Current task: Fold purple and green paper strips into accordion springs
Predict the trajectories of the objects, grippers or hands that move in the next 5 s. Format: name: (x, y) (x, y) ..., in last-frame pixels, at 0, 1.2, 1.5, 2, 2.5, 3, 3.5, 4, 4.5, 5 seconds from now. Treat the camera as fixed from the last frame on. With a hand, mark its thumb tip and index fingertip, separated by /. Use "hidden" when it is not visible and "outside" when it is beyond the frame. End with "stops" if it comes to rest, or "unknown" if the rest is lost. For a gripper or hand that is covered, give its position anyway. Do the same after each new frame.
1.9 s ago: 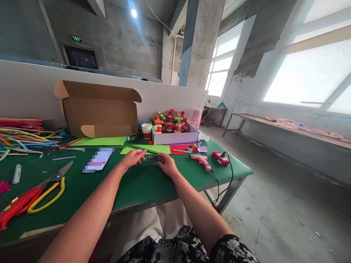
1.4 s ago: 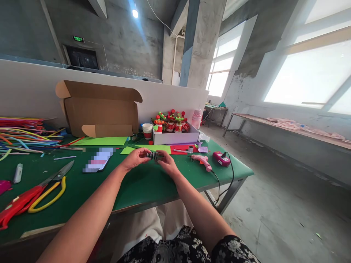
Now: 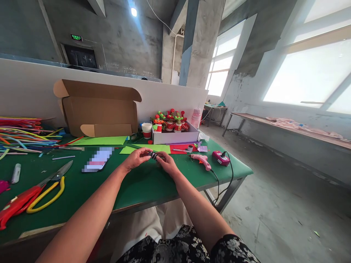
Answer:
folded purple and green paper spring: (153, 155) (155, 158) (157, 158) (155, 158) (153, 159) (152, 162) (152, 161) (154, 165) stops
left hand: (151, 156)/(153, 153) (153, 152)/(153, 150) (154, 154)/(153, 153) (153, 155)/(152, 157) (150, 152)/(149, 153) (154, 153)/(154, 154) (153, 158)/(152, 159) (154, 161)/(155, 164) (154, 166)/(153, 170) (152, 166)/(152, 170)
right hand: (155, 157)/(155, 155) (156, 157)/(158, 158) (158, 156)/(159, 158) (156, 159)/(158, 159) (155, 159)/(156, 159) (163, 161)/(156, 157) (155, 163)/(153, 155) (156, 163)/(153, 164) stops

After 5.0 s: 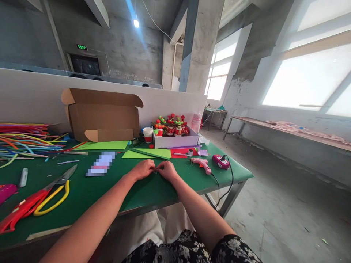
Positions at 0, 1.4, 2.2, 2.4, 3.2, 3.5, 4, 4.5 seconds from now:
left hand: (153, 170)/(152, 174) (148, 155)/(151, 156) (167, 169)/(171, 162) (167, 169)/(171, 161) (144, 153)/(142, 157) (156, 166)/(157, 158) (157, 168)/(157, 163) (155, 169)/(154, 162)
right hand: (156, 170)/(154, 170) (167, 158)/(164, 159) (172, 154)/(169, 154) (173, 154)/(169, 153) (152, 170)/(157, 164) (156, 169)/(157, 164) stops

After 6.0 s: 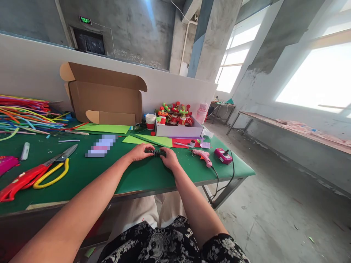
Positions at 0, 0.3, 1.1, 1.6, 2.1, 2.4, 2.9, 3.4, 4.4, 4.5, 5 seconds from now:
folded purple and green paper spring: (156, 152) (156, 152) (156, 152) (156, 152) (157, 152) (157, 151) (153, 148) (146, 141) (144, 131) stops
dark green paper strip: (148, 140) (148, 140) (148, 140) (148, 140) (148, 140) (148, 140) (148, 140) (156, 144) (157, 143) (155, 138) (152, 139)
left hand: (154, 154)/(154, 151) (153, 153)/(153, 151) (153, 153)/(152, 152) (154, 154)/(152, 152) (158, 155)/(157, 149) (157, 154)/(155, 152) (155, 150)/(153, 148) (149, 140)/(144, 140) (155, 143)/(156, 146) (155, 139)/(157, 140) (152, 133)/(158, 136)
right hand: (161, 156)/(158, 149) (162, 156)/(158, 149) (158, 156)/(158, 148) (162, 155)/(160, 150) (159, 157)/(158, 147) (160, 155)/(158, 149) (165, 148)/(166, 142) (164, 149)/(161, 148) (168, 146)/(165, 144) (170, 146)/(169, 140) (152, 153)/(156, 160)

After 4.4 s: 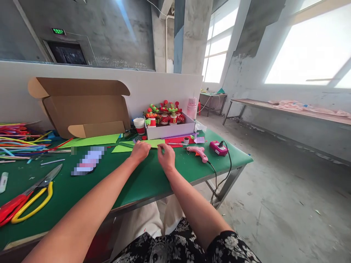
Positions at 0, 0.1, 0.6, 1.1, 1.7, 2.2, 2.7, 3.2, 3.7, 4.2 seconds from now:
dark green paper strip: (149, 147) (146, 141) (141, 143) (135, 153) (139, 160) (144, 165) (141, 161) (134, 167) (133, 179) (134, 181)
purple paper strip: hidden hidden hidden hidden hidden hidden (150, 134) (139, 151) (153, 146) (157, 151)
left hand: (146, 147)/(149, 150) (145, 143)/(149, 143) (138, 138)/(146, 140) (127, 136)/(130, 138) (132, 141)/(135, 142) (139, 142)/(142, 145) (140, 143)/(139, 143) (140, 140)/(138, 140) (152, 151)/(151, 150) (156, 153)/(154, 155)
right hand: (160, 148)/(156, 146) (162, 147)/(160, 141) (143, 158)/(149, 165) (140, 163)/(142, 171) (161, 150)/(163, 154) unknown

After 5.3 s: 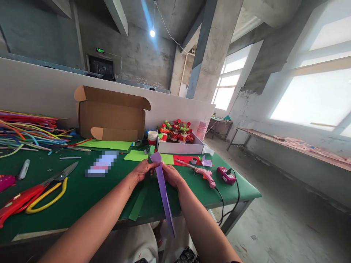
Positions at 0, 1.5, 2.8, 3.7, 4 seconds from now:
dark green paper strip: (144, 188) (143, 177) (150, 189) (150, 185) (151, 184)
purple paper strip: (163, 190) (163, 195) (169, 160) (181, 154) (182, 153)
left hand: (163, 163)/(157, 166) (158, 157)/(151, 158) (167, 165)/(161, 168) (168, 166)/(161, 173) (168, 167)/(162, 173)
right hand: (161, 159)/(155, 170) (154, 180)/(158, 189) (163, 154)/(159, 158) (172, 147)/(166, 155) (184, 141)/(176, 148)

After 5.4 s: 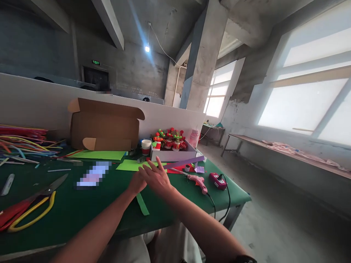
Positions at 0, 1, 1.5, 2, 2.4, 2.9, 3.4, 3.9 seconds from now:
dark green paper strip: (139, 196) (160, 162) (166, 146) (159, 169) (171, 161) (173, 160) (173, 160) (159, 149)
purple paper strip: (175, 164) (168, 202) (146, 214) (131, 212) (131, 213) (131, 212) (132, 211) (137, 206)
left hand: (150, 173)/(149, 178) (155, 174)/(151, 177) (154, 168)/(155, 170) (158, 173)/(153, 178) (157, 172)/(155, 178) (157, 173)/(155, 179) (155, 172)/(151, 178) (148, 165)/(145, 172)
right hand: (148, 172)/(140, 167) (156, 162)/(156, 163) (153, 162)/(153, 163) unknown

